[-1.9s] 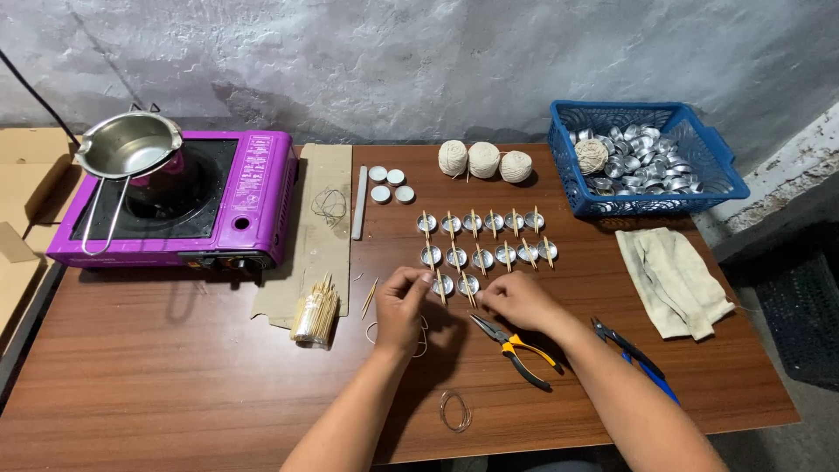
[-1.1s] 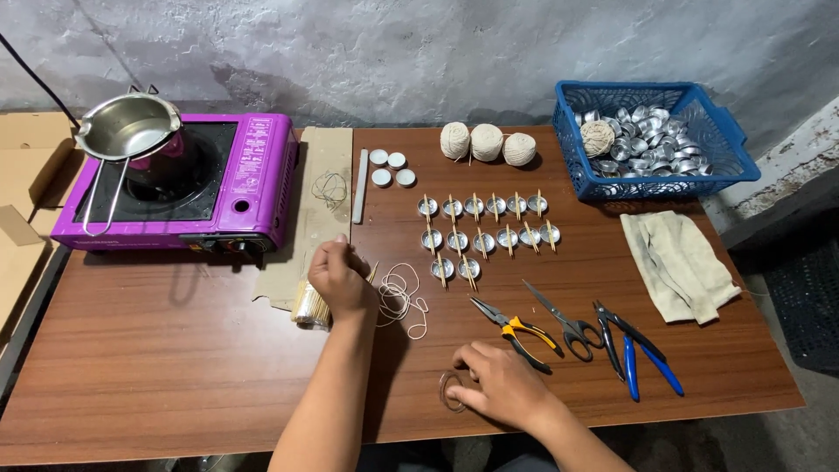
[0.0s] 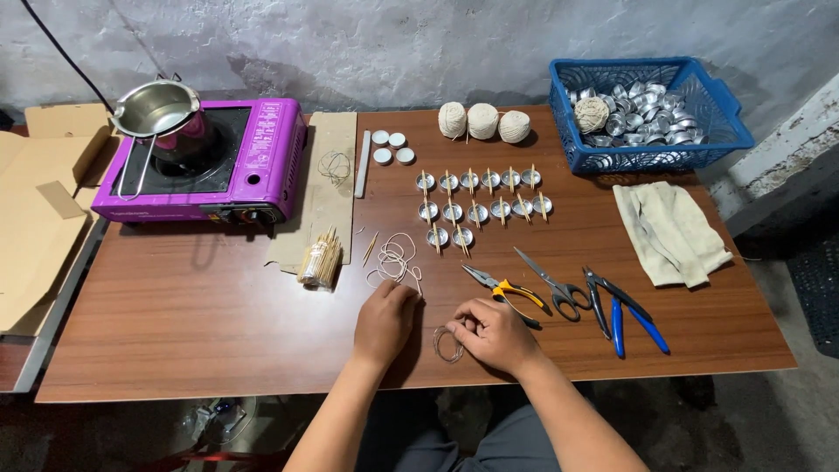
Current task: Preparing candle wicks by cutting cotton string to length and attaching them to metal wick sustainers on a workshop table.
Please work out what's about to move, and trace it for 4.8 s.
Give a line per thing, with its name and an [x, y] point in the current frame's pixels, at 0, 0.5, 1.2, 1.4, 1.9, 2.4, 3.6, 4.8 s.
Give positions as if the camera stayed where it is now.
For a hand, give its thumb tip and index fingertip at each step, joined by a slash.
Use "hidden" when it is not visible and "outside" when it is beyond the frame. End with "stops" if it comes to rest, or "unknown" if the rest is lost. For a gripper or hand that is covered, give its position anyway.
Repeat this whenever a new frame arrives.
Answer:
pair of wooden toothpicks: [370, 248] [370, 248] [370, 248] [370, 248] hidden hidden [407, 302] [438, 301]
left hand: [415, 297]/[414, 297] [425, 295]/[424, 287] [373, 253]/[367, 246] [367, 255]/[363, 252] [372, 252]/[367, 251] [369, 252]/[365, 252] [405, 310]/[409, 300] [439, 312]/[440, 305]
right hand: [450, 324]/[456, 319] [443, 292]/[431, 275] [451, 292]/[445, 295] stops

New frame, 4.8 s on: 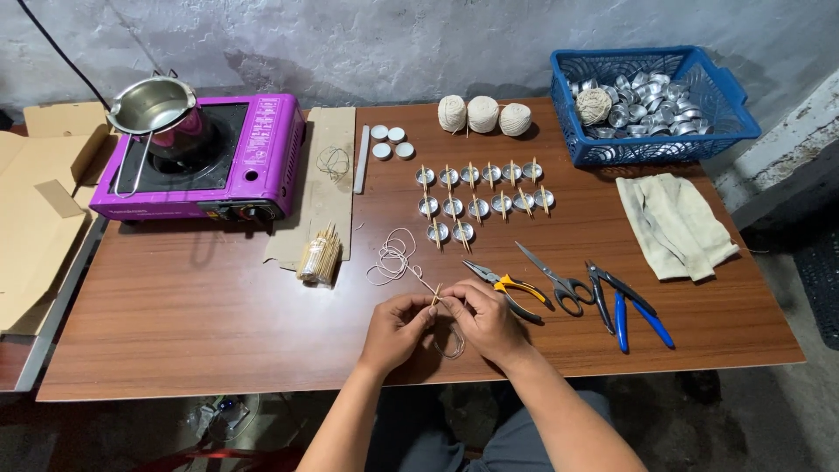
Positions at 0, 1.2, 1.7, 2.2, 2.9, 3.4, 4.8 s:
black-handled scissors: [558, 281] [558, 281] [558, 281] [558, 281] [558, 281] [553, 279] [491, 345]
right hand: [444, 292]/[441, 295] [445, 299]/[436, 301] [447, 294]/[441, 297] [448, 295]/[441, 291] [459, 323]/[459, 323] [568, 300]/[563, 283] [504, 354]/[482, 356]

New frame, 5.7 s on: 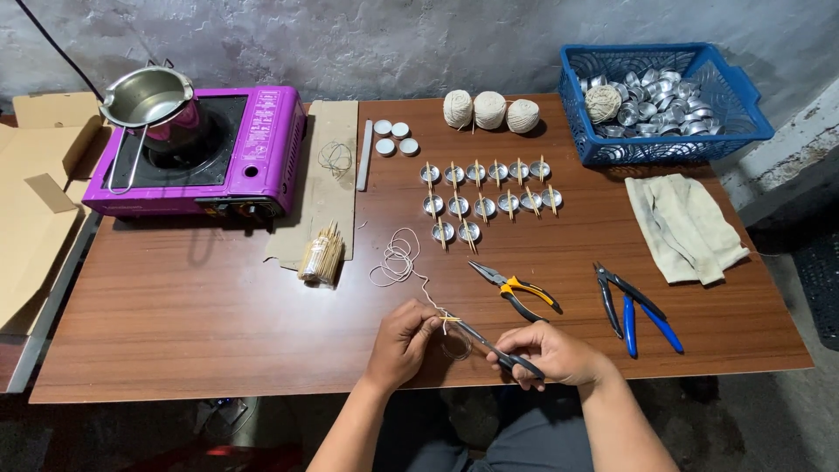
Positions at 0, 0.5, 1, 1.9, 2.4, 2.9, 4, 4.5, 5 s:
black-handled scissors: [499, 354] [521, 304] [565, 280] stops
coil of thin wire: [455, 344] [455, 344] [455, 344] [457, 329] [457, 324] [456, 321] [462, 330] [459, 336] [462, 326]
pair of wooden toothpicks: [447, 319] [439, 304] [440, 301] [449, 309] [449, 305] [456, 308] [461, 318] stops
short white wick piece: hidden [436, 321] [437, 319] [443, 321] [446, 313] [456, 314] [460, 325] stops
left hand: [439, 319]/[448, 321] [428, 306]/[435, 311] [430, 306]/[434, 310] [440, 312]/[445, 310] [437, 310]/[440, 307] [450, 309]/[454, 311] [445, 321]/[453, 319] stops
right hand: [507, 375]/[489, 363] [531, 326]/[519, 309] [573, 298]/[574, 287] [469, 319]/[461, 315] [468, 313]/[466, 310] [471, 311]/[468, 311] [467, 318]/[463, 310] [456, 335]/[460, 308] [460, 336]/[459, 308]

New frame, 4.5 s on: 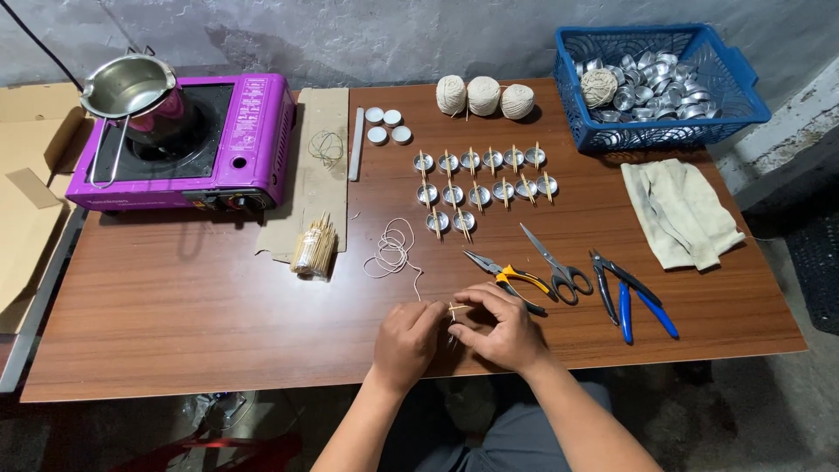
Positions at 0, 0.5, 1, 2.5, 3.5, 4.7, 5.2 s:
coil of thin wire: [454, 328] [457, 317] [451, 311] [456, 318] hidden hidden hidden
left hand: [437, 311]/[446, 309] [436, 312]/[446, 309] [442, 314]/[449, 311] [444, 313]/[449, 313] [441, 315]/[448, 312] [453, 323]/[457, 321] [457, 326]/[455, 321]
right hand: [451, 326]/[455, 300] [455, 327]/[453, 299] [457, 318]/[450, 307] [454, 314]/[445, 302] [450, 316]/[449, 312] [462, 319]/[464, 323] [462, 318]/[465, 325]

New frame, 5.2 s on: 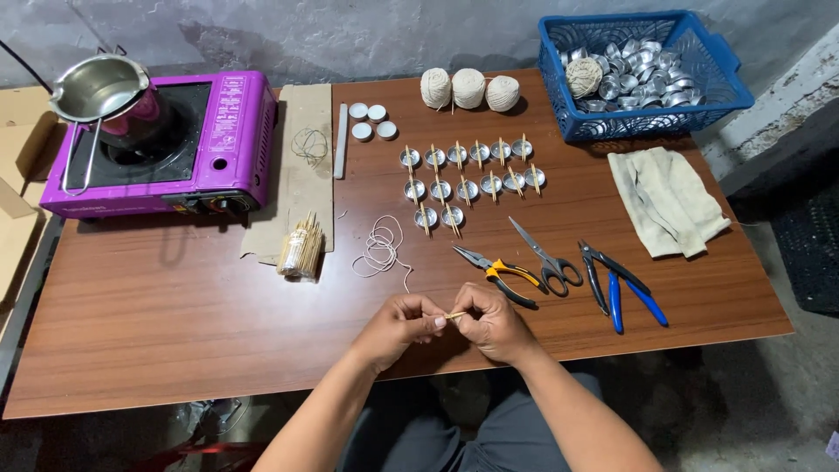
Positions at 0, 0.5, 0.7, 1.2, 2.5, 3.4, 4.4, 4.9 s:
black-handled scissors: [547, 261] [547, 261] [547, 261] [547, 261] [547, 261] [559, 256] [484, 370] [479, 366]
pair of wooden toothpicks: [452, 316] [451, 313] [449, 308] [448, 306] [436, 302] stops
left hand: [447, 323]/[445, 318] [447, 321]/[446, 315] [444, 317]/[444, 311] [440, 314]/[441, 309] [431, 306]/[434, 306] stops
right hand: [452, 315]/[455, 322] [450, 310]/[449, 312] [449, 313]/[445, 306] [445, 311]/[444, 312] [538, 280]/[531, 270] [568, 278]/[561, 247] [490, 393]/[459, 389] [480, 385]/[457, 388]

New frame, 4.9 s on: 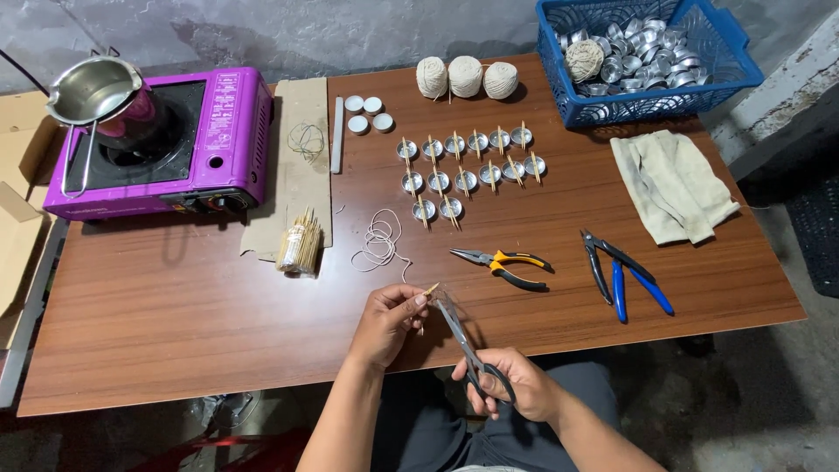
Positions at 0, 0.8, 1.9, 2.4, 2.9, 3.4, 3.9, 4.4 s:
black-handled scissors: [473, 358] [474, 357] [476, 353] [531, 312] [567, 244] [569, 247] [566, 245] [552, 237]
pair of wooden toothpicks: [430, 290] [429, 289] [428, 289] [425, 288] [429, 292] [432, 295] [451, 307] [458, 311]
short white wick piece: [422, 326] [421, 326] [421, 326] [423, 327] [423, 329] [424, 330] [448, 305] [454, 307]
left hand: [424, 300]/[427, 299] [424, 299]/[427, 299] [424, 299]/[427, 299] [421, 298]/[423, 299] [425, 301]/[428, 300] [428, 301]/[431, 301] [445, 312]/[446, 306] [453, 315]/[456, 307]
right hand: [478, 377]/[456, 380] [474, 377]/[460, 377] [468, 371]/[461, 373] [527, 328]/[520, 317] [574, 261]/[573, 246] [577, 258]/[571, 242] [574, 259]/[570, 243] [550, 259]/[544, 244]

